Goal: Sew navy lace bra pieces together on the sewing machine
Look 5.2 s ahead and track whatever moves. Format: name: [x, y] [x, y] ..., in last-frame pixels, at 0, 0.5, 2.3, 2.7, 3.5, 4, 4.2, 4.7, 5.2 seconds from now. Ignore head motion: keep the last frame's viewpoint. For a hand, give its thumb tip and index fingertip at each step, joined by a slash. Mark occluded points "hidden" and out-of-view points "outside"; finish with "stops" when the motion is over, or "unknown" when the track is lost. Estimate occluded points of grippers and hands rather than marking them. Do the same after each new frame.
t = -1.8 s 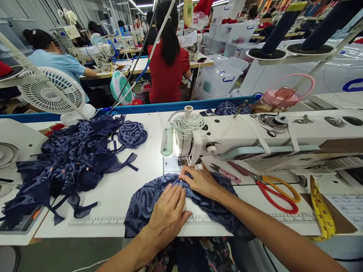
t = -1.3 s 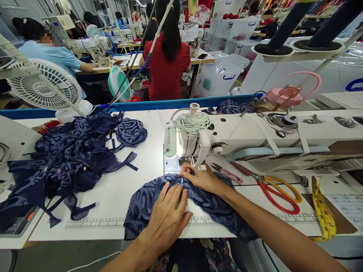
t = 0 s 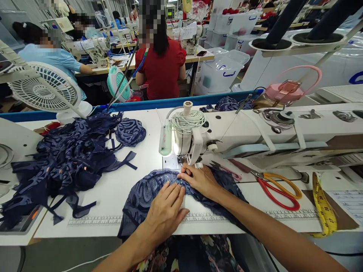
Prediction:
navy lace bra with joined cups: [180, 189] [181, 190] outside hidden hidden hidden hidden hidden hidden
navy lace bra cup: [130, 131] [130, 131] [130, 131] [130, 131] [124, 124] [162, 187] [162, 200] [159, 180] [154, 167]
left hand: [187, 206]/[188, 189] [183, 207]/[188, 190] [269, 254]/outside [161, 196]/[171, 190] [120, 117]/[119, 115] [156, 190]/[161, 186] [163, 177]/[160, 167] [160, 175]/[165, 173] [172, 173]/[179, 164]
right hand: [179, 174]/[183, 175] [183, 174]/[183, 174] outside unknown

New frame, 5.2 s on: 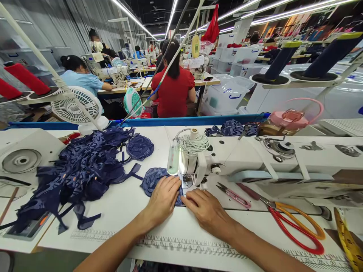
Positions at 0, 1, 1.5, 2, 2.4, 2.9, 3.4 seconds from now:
navy lace bra cup: [159, 184] [169, 176] [169, 177] [168, 176] stops
left hand: [176, 191]/[184, 182] [172, 187]/[182, 190] stops
right hand: [196, 201]/[182, 199] [224, 185]/[220, 181] unknown

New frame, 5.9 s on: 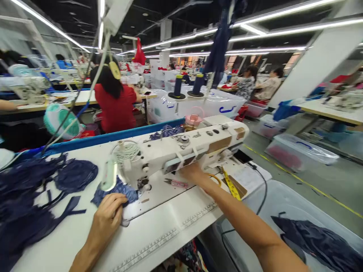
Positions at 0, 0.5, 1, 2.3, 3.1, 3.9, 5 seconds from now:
left hand: [121, 205]/[127, 202] [116, 202]/[124, 200] [112, 200]/[121, 192] [130, 196]/[132, 202] [130, 197]/[133, 199] [127, 203]/[134, 197] [125, 203]/[133, 199]

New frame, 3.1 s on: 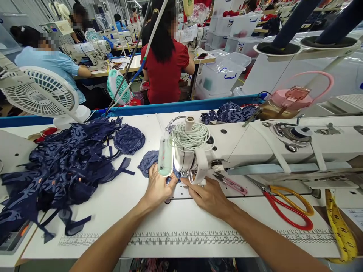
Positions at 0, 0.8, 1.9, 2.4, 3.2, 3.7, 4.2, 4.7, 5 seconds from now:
left hand: [173, 177]/[176, 181] [171, 184]/[178, 180] [170, 184]/[178, 182] [172, 185]/[178, 183] [168, 178]/[178, 176] [166, 179]/[177, 175] [167, 179]/[173, 174] [167, 178]/[177, 175] [165, 177]/[176, 176]
right hand: [192, 184]/[182, 178] [192, 185]/[182, 179] [194, 185]/[181, 178] [193, 185]/[179, 179] [199, 181]/[197, 187] [200, 181]/[199, 188] [198, 182]/[200, 191] [204, 176]/[200, 183] [204, 176]/[198, 180]

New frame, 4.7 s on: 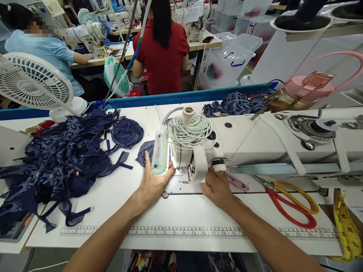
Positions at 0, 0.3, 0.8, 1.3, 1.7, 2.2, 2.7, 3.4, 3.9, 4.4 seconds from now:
navy lace bra cup: [151, 155] [151, 156] [150, 157] [150, 158] [148, 158] [151, 172] [151, 188] [146, 215] [133, 164] [128, 218]
navy lace bra cup: [127, 132] [127, 132] [127, 132] [127, 132] [127, 132] [127, 132] [127, 132] [127, 132] [127, 132] [133, 213]
left hand: [165, 173]/[175, 170] [163, 172]/[174, 171] [164, 174]/[176, 173] [162, 173]/[174, 169] [168, 168]/[172, 170] [163, 182]/[165, 183] [161, 198]/[163, 200] [139, 178]/[142, 182] [123, 145]/[130, 145] [133, 181]/[135, 183]
right hand: [203, 173]/[199, 179] [204, 172]/[197, 176] [201, 175]/[196, 176] [203, 172]/[195, 173] [197, 174]/[196, 180] [187, 185]/[175, 178] [168, 202]/[167, 204] [169, 191]/[172, 196] [171, 185]/[173, 191] [142, 174]/[138, 174]

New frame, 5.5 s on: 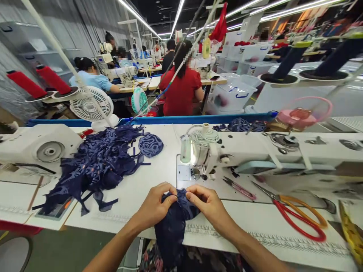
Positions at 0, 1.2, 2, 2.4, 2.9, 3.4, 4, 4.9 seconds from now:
navy lace bra cup: [183, 208] [164, 206] [175, 209] [180, 207] [182, 205] [181, 202] [182, 200] [183, 197]
navy lace bra cup: [170, 236] [160, 228] [173, 214] [178, 212] [180, 210] [179, 206] [180, 204] [180, 201]
left hand: [176, 197]/[176, 201] [160, 205]/[166, 204] [187, 182]/[188, 186] [188, 178]/[189, 180] [188, 177]/[189, 179] [187, 176]/[187, 179] [188, 176]/[186, 179] [188, 172]/[187, 174]
right hand: [187, 193]/[186, 198] [169, 207]/[170, 210] [207, 183]/[202, 184] [197, 180]/[196, 184] [199, 188]/[195, 184] [199, 185]/[194, 180] [202, 186]/[194, 181] [204, 183]/[199, 181]

